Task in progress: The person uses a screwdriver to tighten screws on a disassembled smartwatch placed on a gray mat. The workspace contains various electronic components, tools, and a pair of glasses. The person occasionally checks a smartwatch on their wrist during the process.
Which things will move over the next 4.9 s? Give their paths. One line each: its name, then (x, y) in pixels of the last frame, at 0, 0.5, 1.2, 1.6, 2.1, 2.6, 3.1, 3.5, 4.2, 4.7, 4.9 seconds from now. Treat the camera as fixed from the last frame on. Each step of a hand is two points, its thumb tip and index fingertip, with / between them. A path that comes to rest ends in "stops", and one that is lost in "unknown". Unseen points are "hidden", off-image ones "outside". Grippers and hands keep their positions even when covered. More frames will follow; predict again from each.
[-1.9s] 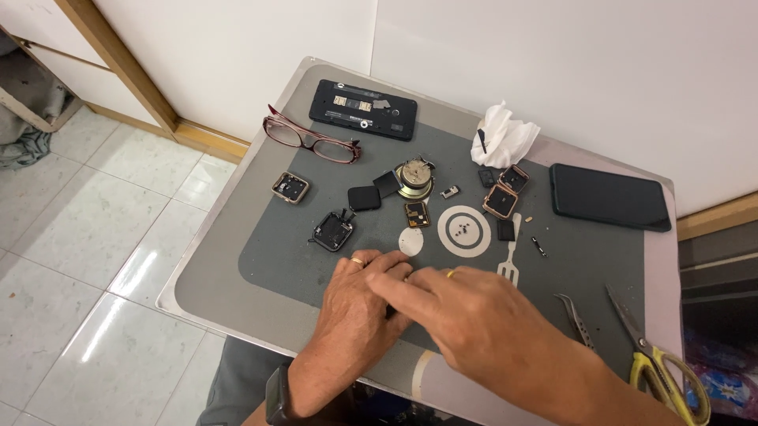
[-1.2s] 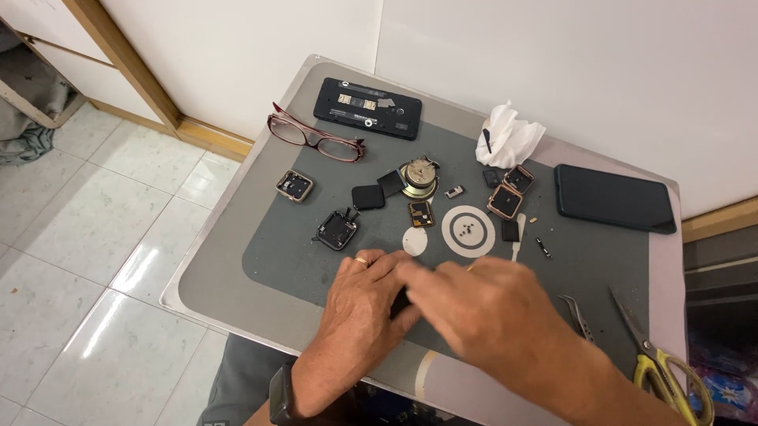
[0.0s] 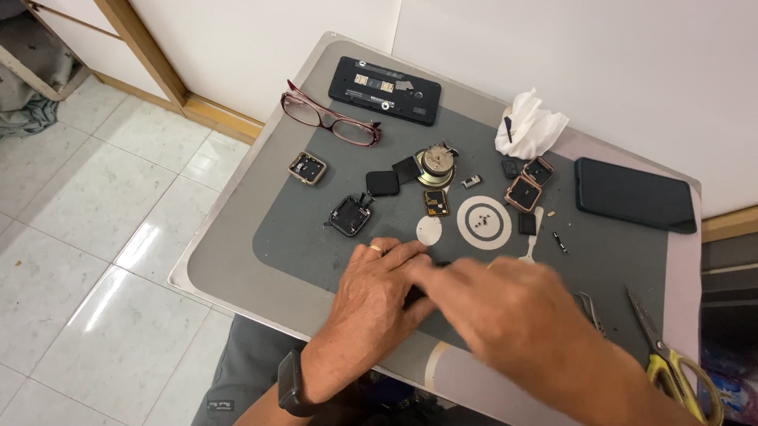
open black smartwatch body with silver internals: (416, 293) (436, 283) (440, 284) (440, 293) (437, 286) (429, 284) (431, 282) (418, 294) (420, 292) (420, 293) (430, 285)
right hand: (445, 287)/(413, 270) (452, 282)/(414, 239) (446, 301)/(405, 273) (405, 389)/(437, 316) (446, 281)/(454, 269) (455, 270)/(420, 247) (463, 267)/(427, 240) (458, 278)/(418, 257) (463, 280)/(423, 257) (470, 277)/(412, 252) (451, 263)/(434, 252)

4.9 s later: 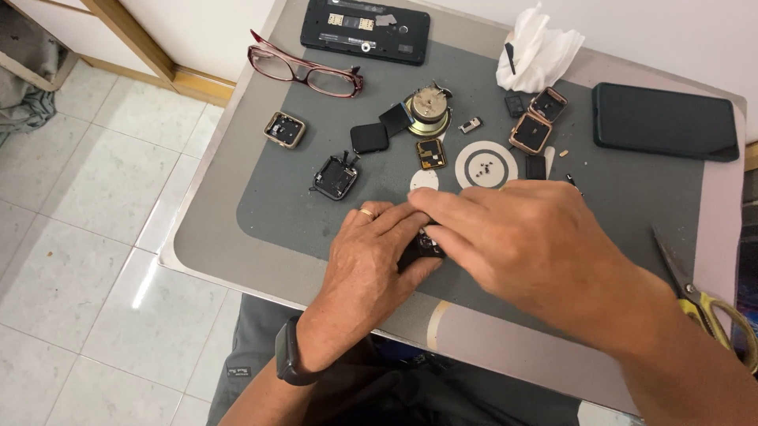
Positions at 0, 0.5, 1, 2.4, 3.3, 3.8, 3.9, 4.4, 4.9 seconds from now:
left hand: (437, 259)/(430, 221) (439, 253)/(422, 227) (433, 264)/(421, 230) (434, 260)/(425, 223) (431, 263)/(413, 243) (434, 265)/(423, 223) (434, 264)/(424, 226) (435, 265)/(426, 222) (435, 259)/(418, 242)
right hand: (439, 220)/(419, 209) (442, 229)/(389, 213) (438, 227)/(404, 203) (447, 240)/(395, 218) (441, 247)/(385, 214) (438, 239)/(405, 205) (451, 242)/(398, 209) (434, 230)/(410, 201) (446, 238)/(390, 211)

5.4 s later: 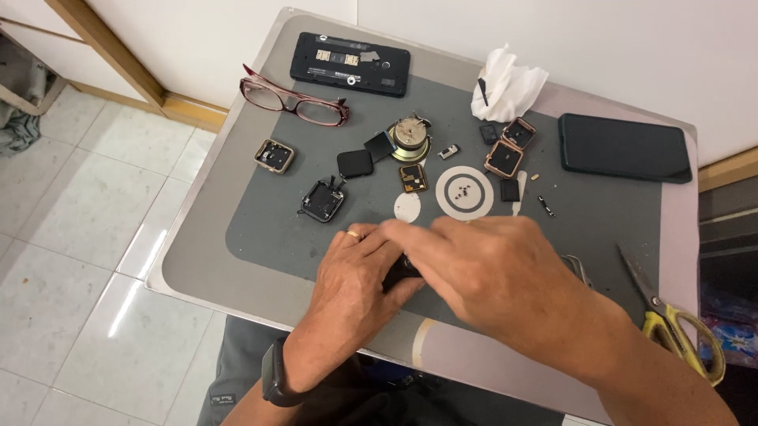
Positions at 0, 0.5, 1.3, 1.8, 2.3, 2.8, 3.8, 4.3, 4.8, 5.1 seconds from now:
left hand: (424, 274)/(408, 253) (426, 270)/(407, 252) (419, 279)/(412, 243) (418, 280)/(413, 237) (417, 280)/(406, 245) (422, 277)/(406, 250) (416, 280)/(407, 251) (423, 269)/(403, 247) (419, 279)/(411, 250) (422, 283)/(404, 250)
right hand: (423, 245)/(396, 240) (439, 256)/(405, 261) (423, 254)/(407, 248) (419, 256)/(381, 215) (418, 251)/(387, 222) (413, 260)/(381, 240) (410, 253)/(391, 232) (440, 247)/(383, 237) (417, 254)/(381, 222) (425, 264)/(390, 232)

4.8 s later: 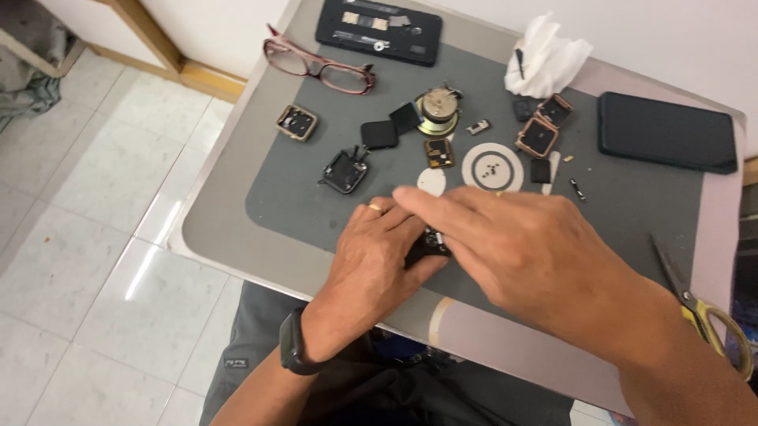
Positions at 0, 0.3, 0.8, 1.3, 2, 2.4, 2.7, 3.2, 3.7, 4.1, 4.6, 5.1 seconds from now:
black precision screwdriver: hidden hidden (503, 206) (504, 206) (468, 220) (488, 220) (482, 221) (487, 216) (455, 228) hidden hidden hidden
open black smartwatch body with silver internals: (431, 241) (436, 240) (440, 238) (435, 239) (408, 247) (438, 244) (439, 241) (444, 238) (437, 238) (433, 246) stops
left hand: (442, 257)/(436, 227) (444, 261)/(428, 227) (430, 236)/(425, 236) (423, 233)/(422, 238) (401, 278)/(399, 269) (450, 290)/(396, 255) (451, 278)/(401, 251) (450, 272)/(406, 244) (449, 257)/(426, 236) (451, 258)/(429, 237) (455, 259)/(438, 232) (453, 257)/(439, 231)
right hand: (446, 229)/(410, 193) (452, 241)/(418, 206) (491, 210)/(471, 149) (502, 217)/(477, 155) (459, 227)/(423, 178) (461, 224)/(430, 169) (454, 224)/(425, 176) (453, 221)/(432, 169) (454, 237)/(405, 188) (456, 230)/(406, 199) (444, 206)/(430, 194) (464, 220)/(417, 196)

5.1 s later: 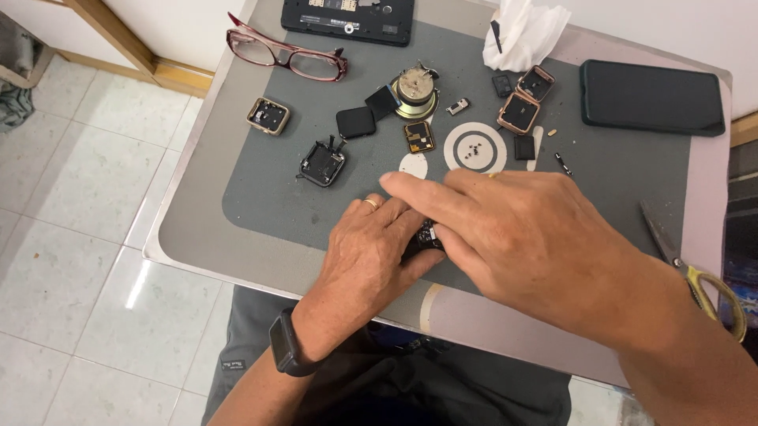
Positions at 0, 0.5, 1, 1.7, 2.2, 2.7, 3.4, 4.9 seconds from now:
open black smartwatch body with silver internals: (426, 237) (426, 237) (428, 234) (425, 238) (430, 239) (431, 235) (412, 250) (416, 243)
left hand: (443, 244)/(427, 219) (441, 248)/(423, 218) (439, 248)/(422, 216) (434, 254)/(420, 219) (432, 260)/(419, 219) (437, 249)/(425, 215) (439, 236)/(411, 236) (436, 243)/(416, 229)
right hand: (449, 206)/(398, 185) (439, 208)/(411, 192) (438, 217)/(405, 195) (434, 228)/(405, 191) (448, 237)/(414, 210) (447, 226)/(412, 189) (464, 231)/(398, 219) (460, 217)/(403, 200)

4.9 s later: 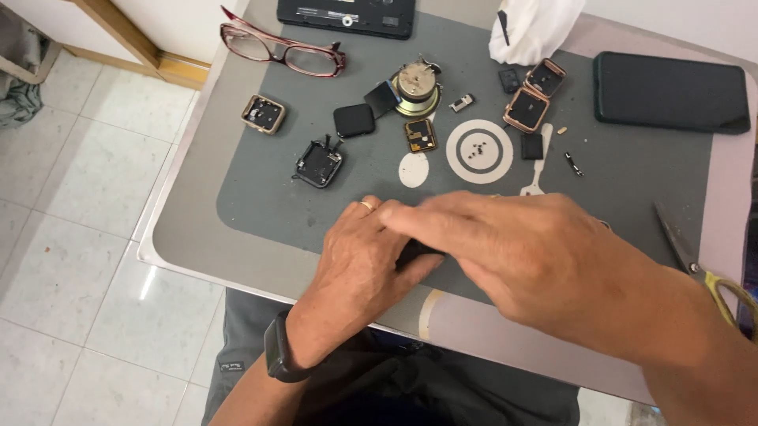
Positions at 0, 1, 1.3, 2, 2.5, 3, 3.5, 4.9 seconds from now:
right hand: (458, 229)/(397, 211) (447, 215)/(426, 227) (463, 217)/(406, 215) (470, 204)/(417, 212) (458, 231)/(402, 220) (452, 231)/(405, 218) (450, 219)/(422, 215) (446, 247)/(409, 230)

